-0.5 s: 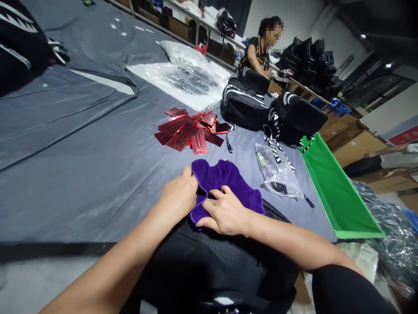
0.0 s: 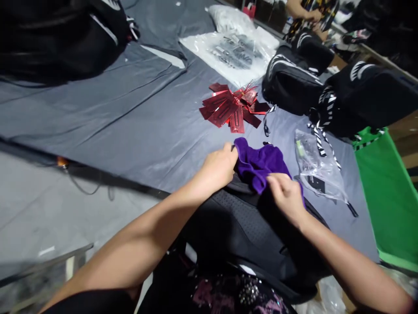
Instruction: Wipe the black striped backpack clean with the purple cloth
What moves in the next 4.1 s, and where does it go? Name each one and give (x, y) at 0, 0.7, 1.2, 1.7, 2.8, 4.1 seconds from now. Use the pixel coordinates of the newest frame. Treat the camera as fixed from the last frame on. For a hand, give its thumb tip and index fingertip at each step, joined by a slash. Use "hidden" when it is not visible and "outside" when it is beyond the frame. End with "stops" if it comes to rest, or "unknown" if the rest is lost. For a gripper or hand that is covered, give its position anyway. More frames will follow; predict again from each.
purple cloth: (263, 166) (259, 166) (258, 165) (296, 148) (285, 158) (285, 158)
black backpack with white-striped straps: (251, 235) (248, 231) (248, 234) (249, 220) (259, 219) (278, 268)
small dark pink lighter: hidden hidden hidden hidden (303, 179) (291, 195)
left hand: (231, 168)/(235, 152) (225, 162)/(240, 139) (226, 164)/(240, 140) (230, 168)/(239, 139) (232, 169)/(239, 139) (287, 196)/(287, 186)
right hand: (269, 175)/(265, 181) (233, 192)/(241, 188) (231, 189)/(242, 188) (335, 135)/(324, 129) (306, 183)/(304, 181) (307, 199)/(296, 196)

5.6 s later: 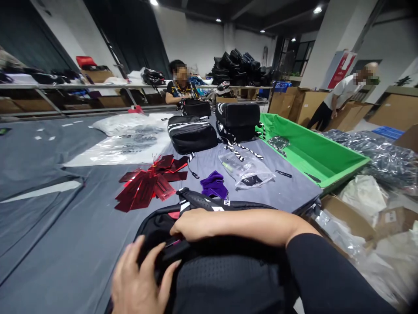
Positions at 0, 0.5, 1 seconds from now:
black backpack with white-striped straps: (216, 266) (216, 257) (168, 243)
right hand: (184, 238)/(182, 242) (182, 236)/(178, 242) (170, 232)/(168, 237)

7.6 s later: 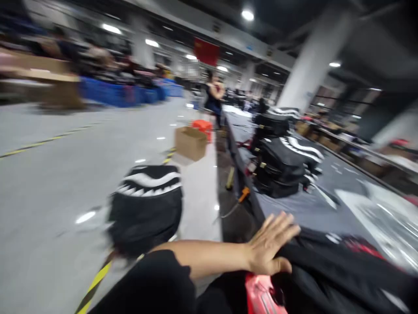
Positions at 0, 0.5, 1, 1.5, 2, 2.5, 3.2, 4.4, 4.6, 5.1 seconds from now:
black backpack with white-striped straps: (340, 275) (320, 302) (338, 283) (311, 293) (311, 299) (322, 294) (323, 268) outside (342, 287) (323, 274)
left hand: (294, 276)/(293, 228) outside outside outside (385, 293)/(371, 269) outside outside/(366, 313) outside outside outside/(366, 312)

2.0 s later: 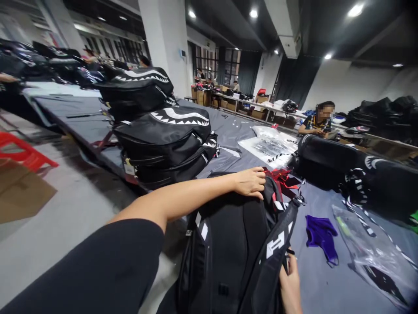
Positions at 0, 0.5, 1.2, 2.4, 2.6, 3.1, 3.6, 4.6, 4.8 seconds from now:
purple cloth: (321, 236) (321, 236) (321, 236) (329, 277) (353, 286) (340, 294) (286, 246) (285, 247) (287, 254)
black backpack with white-striped straps: (235, 249) (240, 237) (235, 218) (264, 223) (248, 220) (235, 223) (234, 218) stops
left hand: (266, 201)/(259, 191) (275, 231)/(267, 228) (272, 219)/(265, 219) (275, 222)/(267, 222) (273, 221)/(265, 221) (271, 217)/(265, 219) (269, 218)/(265, 220) (270, 221)/(263, 223) (269, 221)/(263, 223)

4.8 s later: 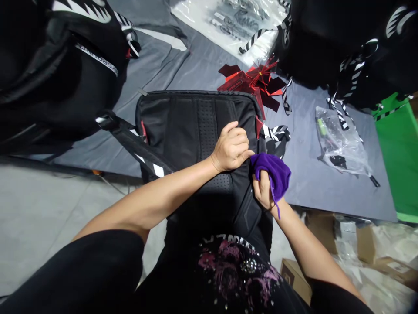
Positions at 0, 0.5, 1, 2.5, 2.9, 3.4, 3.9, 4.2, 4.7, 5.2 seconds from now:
purple cloth: (272, 174) (275, 176) (268, 162) (262, 143) (263, 148) (268, 156) (263, 149) (263, 147) (278, 158) (268, 169)
black backpack with white-striped straps: (201, 157) (201, 152) (201, 142) (198, 131) (200, 132) (203, 129) (206, 130) (204, 130) (203, 139) (198, 157)
left hand: (252, 151)/(243, 152) (252, 150)/(244, 152) (252, 150)/(243, 151) (249, 151)/(241, 150) (248, 152)/(241, 150) (247, 156)/(239, 152) (250, 155)/(242, 153) (249, 155)/(241, 153) (250, 174)/(240, 169) (246, 174)/(241, 171)
right hand: (251, 176)/(252, 162) (257, 178)/(260, 165) (271, 164)/(260, 154) (246, 152)/(256, 134) (246, 151)/(259, 129) (254, 163)/(268, 141) (248, 152)/(257, 131) (246, 155)/(258, 130) (276, 161)/(273, 160) (254, 177)/(252, 172)

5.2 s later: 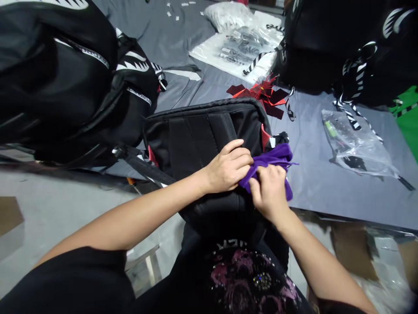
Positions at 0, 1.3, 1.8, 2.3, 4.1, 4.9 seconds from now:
purple cloth: (269, 168) hidden hidden hidden (331, 167) (263, 150)
black backpack with white-striped straps: (209, 161) (204, 180) (246, 207) (230, 217) (240, 193) (232, 193)
left hand: (250, 174)/(247, 173) (215, 177)/(195, 162) (265, 176)/(259, 167) (243, 187)/(238, 183) (243, 153)/(248, 122) (240, 138)/(246, 125)

